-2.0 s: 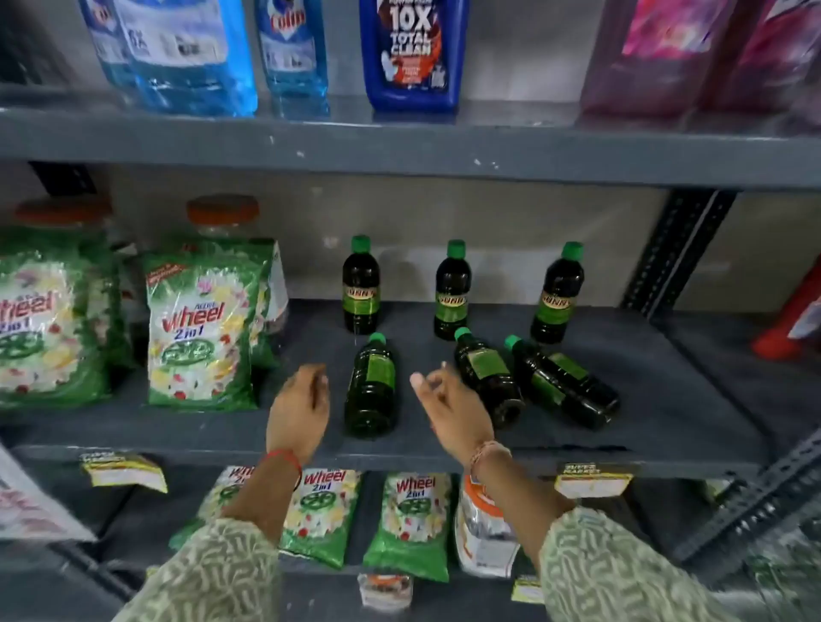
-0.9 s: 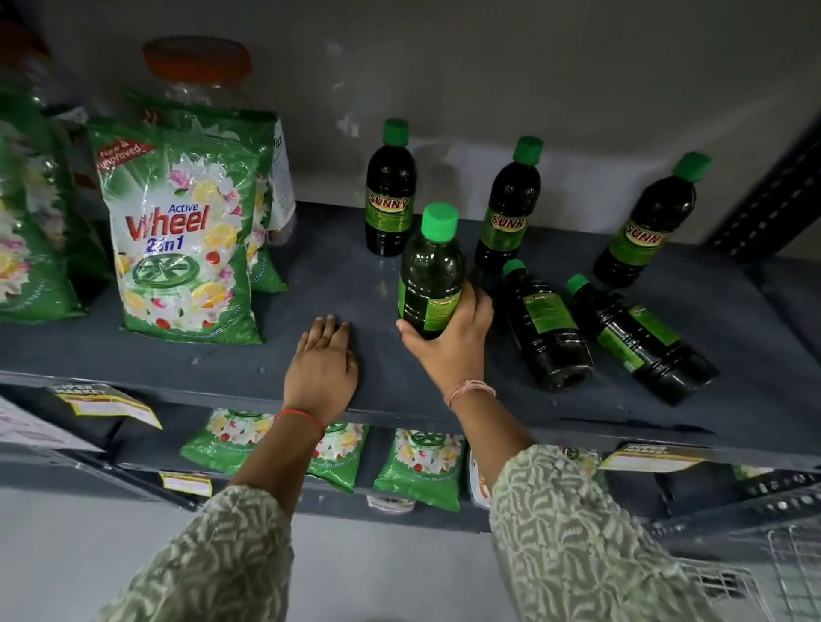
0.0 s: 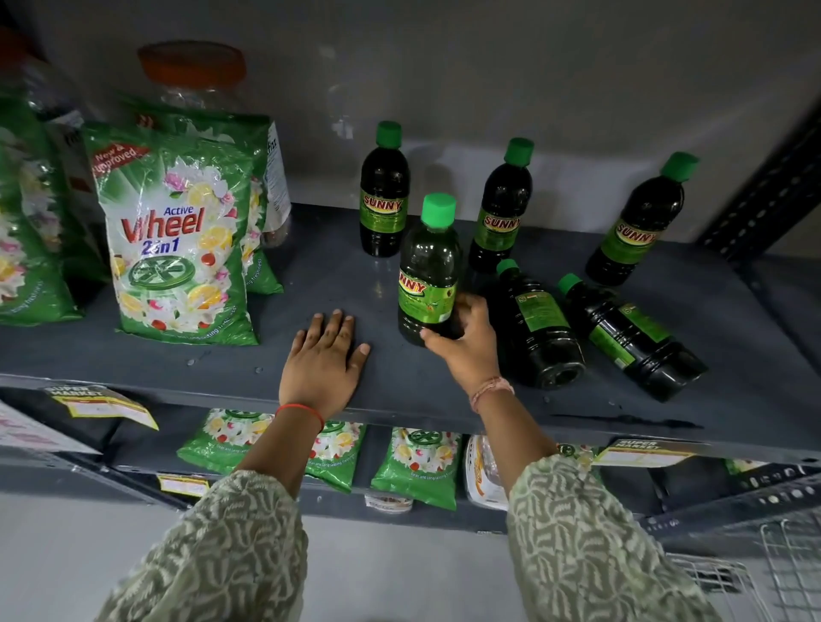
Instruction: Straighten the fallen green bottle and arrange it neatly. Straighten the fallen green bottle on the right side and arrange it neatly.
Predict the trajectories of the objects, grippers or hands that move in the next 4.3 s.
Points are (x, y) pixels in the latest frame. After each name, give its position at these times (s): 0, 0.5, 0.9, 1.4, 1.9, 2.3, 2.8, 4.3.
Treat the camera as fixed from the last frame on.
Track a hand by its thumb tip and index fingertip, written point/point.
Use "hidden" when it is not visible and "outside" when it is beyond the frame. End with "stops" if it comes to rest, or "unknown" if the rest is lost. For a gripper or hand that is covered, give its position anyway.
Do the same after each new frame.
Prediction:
dark Sunny bottle with green cap: (430, 273) (431, 274) (436, 277) (443, 330) stops
dark Sunny bottle with green cap: (539, 326) (539, 326) (539, 326) (539, 326) (533, 322) (527, 285) (532, 288) (533, 341)
left hand: (362, 342)/(347, 310) (362, 341)/(347, 310) (359, 341)/(347, 311) (359, 345)/(346, 314) (384, 346)/(374, 314) stops
right hand: (422, 335)/(449, 301) (418, 333)/(437, 297) (409, 342)/(443, 305) (423, 399)/(453, 359) (500, 325)/(559, 327) (484, 326)/(547, 307) (488, 337)/(555, 294) (508, 404)/(528, 364)

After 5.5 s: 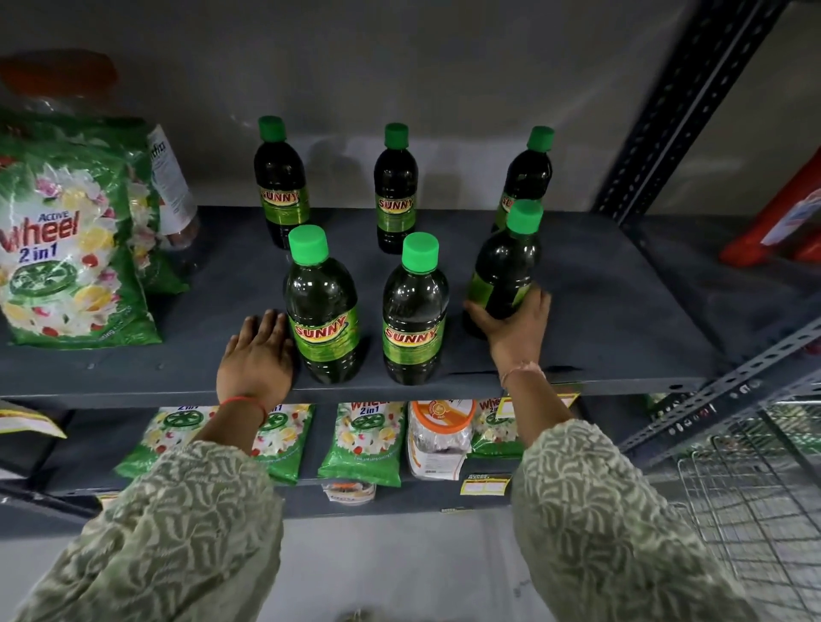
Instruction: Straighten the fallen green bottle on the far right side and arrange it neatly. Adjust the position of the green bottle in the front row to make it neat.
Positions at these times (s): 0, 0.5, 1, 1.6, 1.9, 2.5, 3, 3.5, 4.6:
dark Sunny bottle with green cap: (321, 308) (321, 308) (321, 308) (321, 308) (321, 308) (321, 308) (321, 308) (321, 308) (248, 306)
dark Sunny bottle with green cap: (414, 313) (414, 313) (414, 313) (414, 313) (414, 313) (414, 313) (417, 311) (430, 306) (423, 306)
dark Sunny bottle with green cap: (504, 272) (502, 268) (498, 273) (502, 296) (506, 309) (503, 310) (588, 311) (599, 314) (599, 314)
left hand: (288, 339)/(280, 308) (288, 339)/(281, 309) (290, 338)/(281, 307) (289, 338)/(279, 307) (288, 338)/(279, 308) (443, 418)/(378, 355) (439, 378)/(404, 344) (437, 384)/(392, 349) (294, 366)/(246, 335)
right hand: (463, 303)/(511, 280) (473, 326)/(509, 292) (483, 333)/(507, 300) (473, 352)/(500, 321) (481, 367)/(503, 331) (462, 371)/(511, 327) (546, 371)/(578, 341) (549, 375)/(633, 342) (394, 377)/(431, 335)

